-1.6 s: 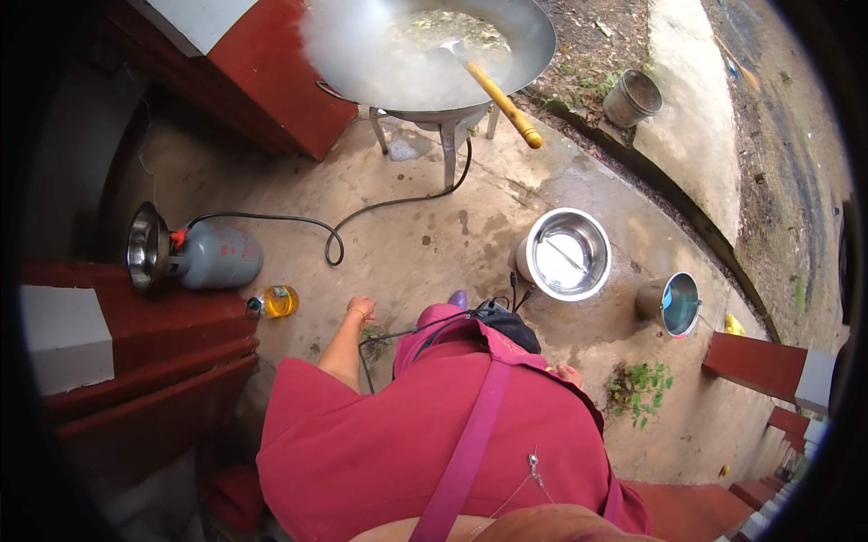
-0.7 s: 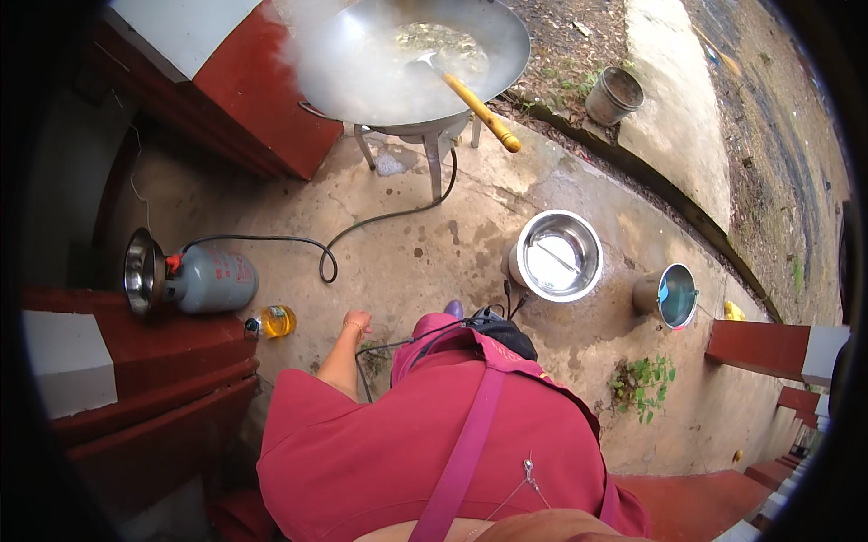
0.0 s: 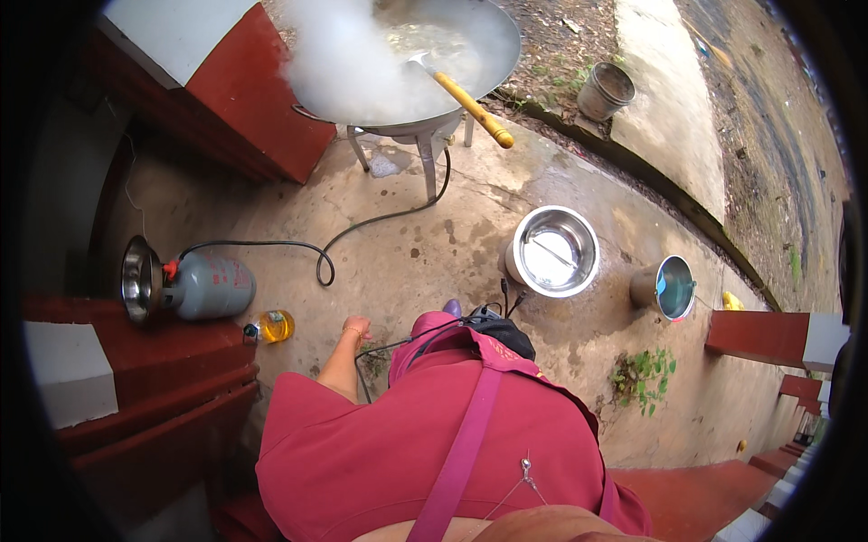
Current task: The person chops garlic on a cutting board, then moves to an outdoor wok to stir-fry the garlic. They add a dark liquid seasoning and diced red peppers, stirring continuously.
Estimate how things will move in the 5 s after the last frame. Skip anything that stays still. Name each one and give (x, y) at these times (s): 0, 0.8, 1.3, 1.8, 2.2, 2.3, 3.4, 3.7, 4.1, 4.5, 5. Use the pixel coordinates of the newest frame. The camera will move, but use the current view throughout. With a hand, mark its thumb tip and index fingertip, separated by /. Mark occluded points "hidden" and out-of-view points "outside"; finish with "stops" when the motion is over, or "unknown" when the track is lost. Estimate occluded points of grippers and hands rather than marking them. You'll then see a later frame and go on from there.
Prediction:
left hand: (369, 321)/(368, 320) (370, 324)/(369, 322) (371, 324)/(370, 322) (369, 320)/(369, 322) (433, 265)/(430, 268) (452, 259)/(449, 262) (718, 437)/(723, 433) (709, 512)/(715, 513) outside outside outside
right hand: (538, 390)/(539, 391) (540, 386)/(537, 390) (539, 386)/(536, 388) (535, 388)/(533, 394) (548, 401)/(545, 407) (550, 412)/(547, 416) (523, 475)/(521, 476) (551, 466)/(549, 472) (554, 460)/(550, 466) (580, 461)/(579, 466) (590, 462)/(589, 462)

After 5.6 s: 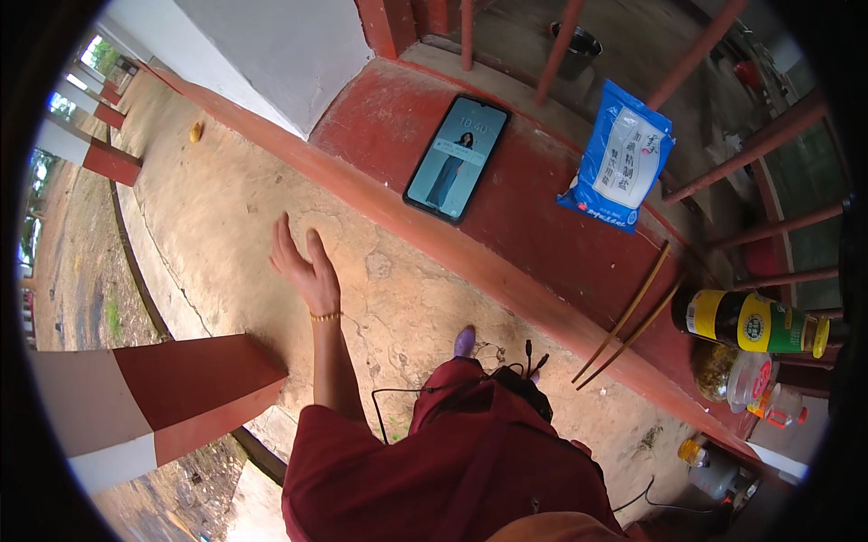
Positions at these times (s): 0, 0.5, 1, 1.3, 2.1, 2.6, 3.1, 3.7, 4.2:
sauce bottle with yellow and green label: (743, 320) (743, 320) (743, 320) (743, 320) (743, 320) (743, 320) (743, 320) (739, 318) (722, 518)
left hand: (318, 225)/(290, 208) (338, 228)/(316, 209) (485, 163)/(456, 99) (468, 145)/(467, 93) (636, 433)/(660, 402) (639, 494)/(654, 484) (694, 460)/(703, 447) (735, 319)/(731, 280) (697, 507)/(726, 483)
right hand: (556, 447)/(559, 442) (568, 427)/(572, 418) (550, 436)/(553, 427) (533, 440)/(536, 434) (528, 468)/(532, 464) (496, 505)/(497, 506) (619, 498)/(625, 490) (614, 474)/(620, 465) outside/(730, 535)

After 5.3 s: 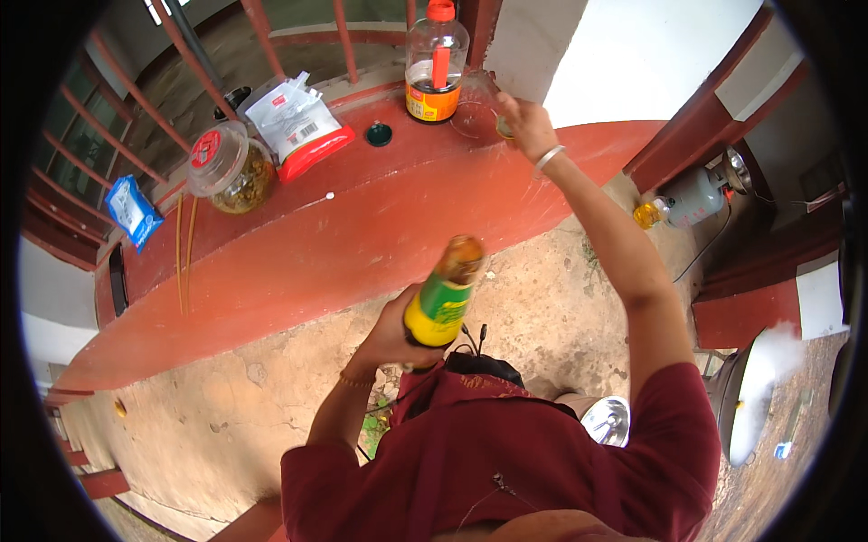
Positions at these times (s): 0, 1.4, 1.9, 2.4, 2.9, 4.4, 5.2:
sauce bottle with yellow and green label: (442, 301) (714, 274) (757, 278) (775, 318) (778, 344) (787, 342) (787, 339)
metal spatula with long wooden handle: (739, 405) (739, 405) (739, 405) (759, 426) (768, 423) stops
left hand: (443, 356)/(441, 290) (695, 291)/(701, 269) (745, 286)/(750, 278) (768, 319)/(775, 315) (774, 344)/(780, 341) (784, 340)/(790, 342) (784, 338)/(791, 342)
right hand: (496, 93)/(499, 118) (686, 438)/(674, 427) (740, 412)/(732, 401) (748, 439)/(748, 441) (747, 460)/(759, 455) stops

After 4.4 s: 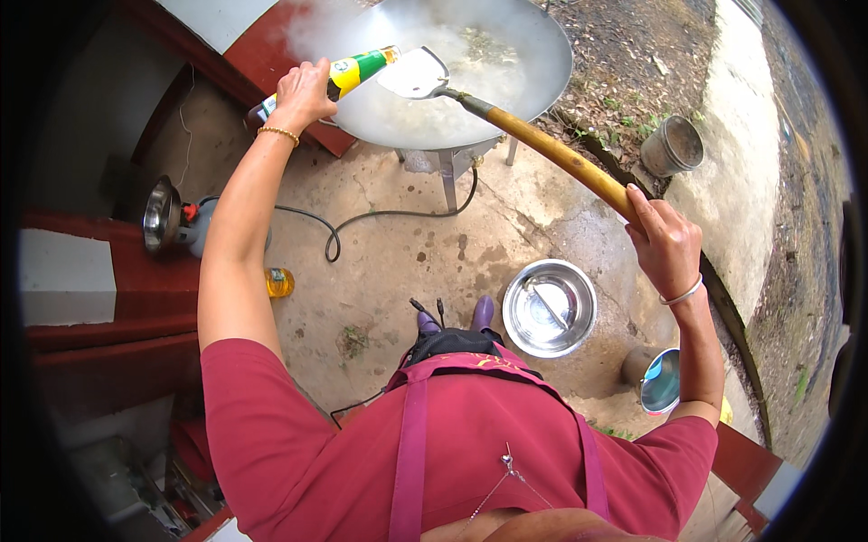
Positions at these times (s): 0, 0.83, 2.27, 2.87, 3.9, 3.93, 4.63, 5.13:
sauce bottle with yellow and green label: (323, 85) (317, 88) (315, 66) (315, 52) (320, 30) (320, 30) (329, 44) (349, 48)
left hand: (324, 101)/(321, 73) (320, 100)/(319, 72) (317, 68)/(330, 47) (321, 49)/(337, 33) (346, 26)/(345, 17) (347, 25)/(345, 16) (338, 41)/(350, 28) (350, 53)/(367, 36)

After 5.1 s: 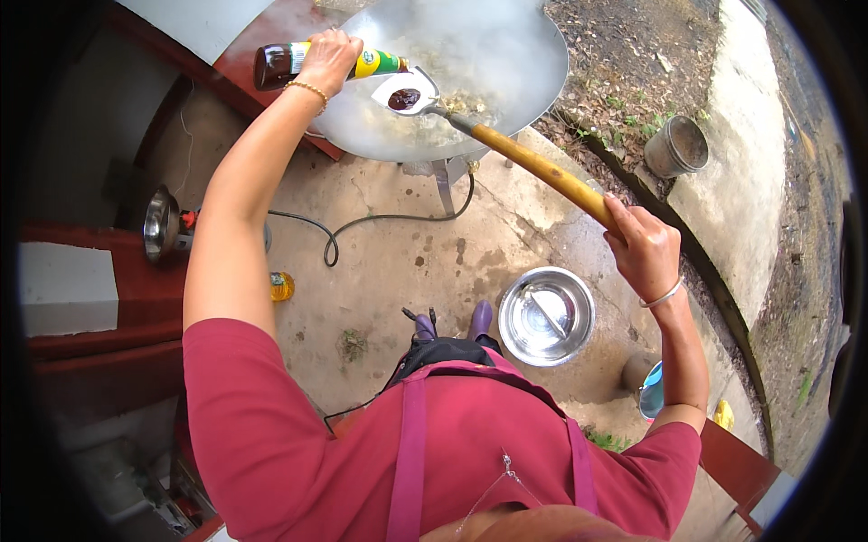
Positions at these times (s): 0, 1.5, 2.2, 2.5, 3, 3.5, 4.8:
sauce bottle with yellow and green label: (330, 62) (321, 17) (352, 64) (363, 77) (320, 68) (217, 242) (203, 344)
metal spatula with long wooden handle: (513, 150) (524, 152) (514, 149) (512, 138) (493, 118) (461, 104) (476, 103)
left hand: (331, 67)/(347, 49) (349, 14)/(347, 5) (352, 83)/(339, 58) (377, 85)/(356, 67) (342, 65)/(326, 51) (236, 242)/(211, 229) (211, 339)/(195, 335)
right hand: (611, 237)/(609, 203) (612, 224)/(610, 192) (603, 226)/(601, 194) (601, 222)/(599, 189) (566, 172)/(557, 148) (509, 137)/(503, 120) (517, 143)/(511, 124)

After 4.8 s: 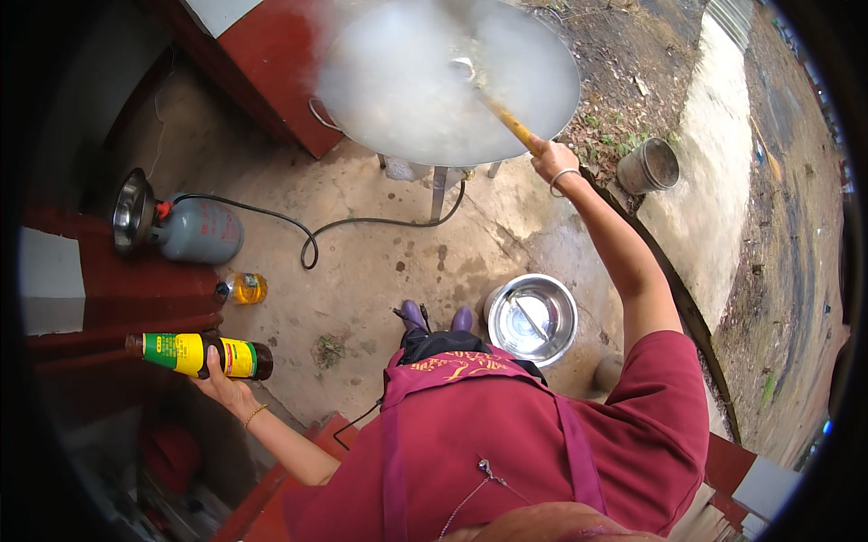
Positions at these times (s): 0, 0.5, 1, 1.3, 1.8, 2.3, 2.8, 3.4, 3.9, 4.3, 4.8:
sauce bottle with yellow and green label: (201, 355) (195, 365) (193, 370) (192, 372) stops
metal spatula with long wooden handle: (502, 114) (490, 110) (527, 78) (515, 99) (501, 118) (513, 112) (504, 114) (513, 99) (508, 112) (497, 114) (513, 121)
left hand: (211, 349)/(188, 345) (204, 360)/(177, 357) (201, 365)/(180, 362) (199, 366)/(176, 364) stops
right hand: (538, 156)/(532, 138) (522, 146)/(514, 130) (597, 117)/(582, 102) (560, 139)/(561, 120) (530, 154)/(523, 136) (587, 156)/(567, 141) (545, 156)/(540, 138) (550, 132)/(548, 123) (547, 152)/(547, 135) (532, 154)/(524, 140) (559, 166)/(555, 147)

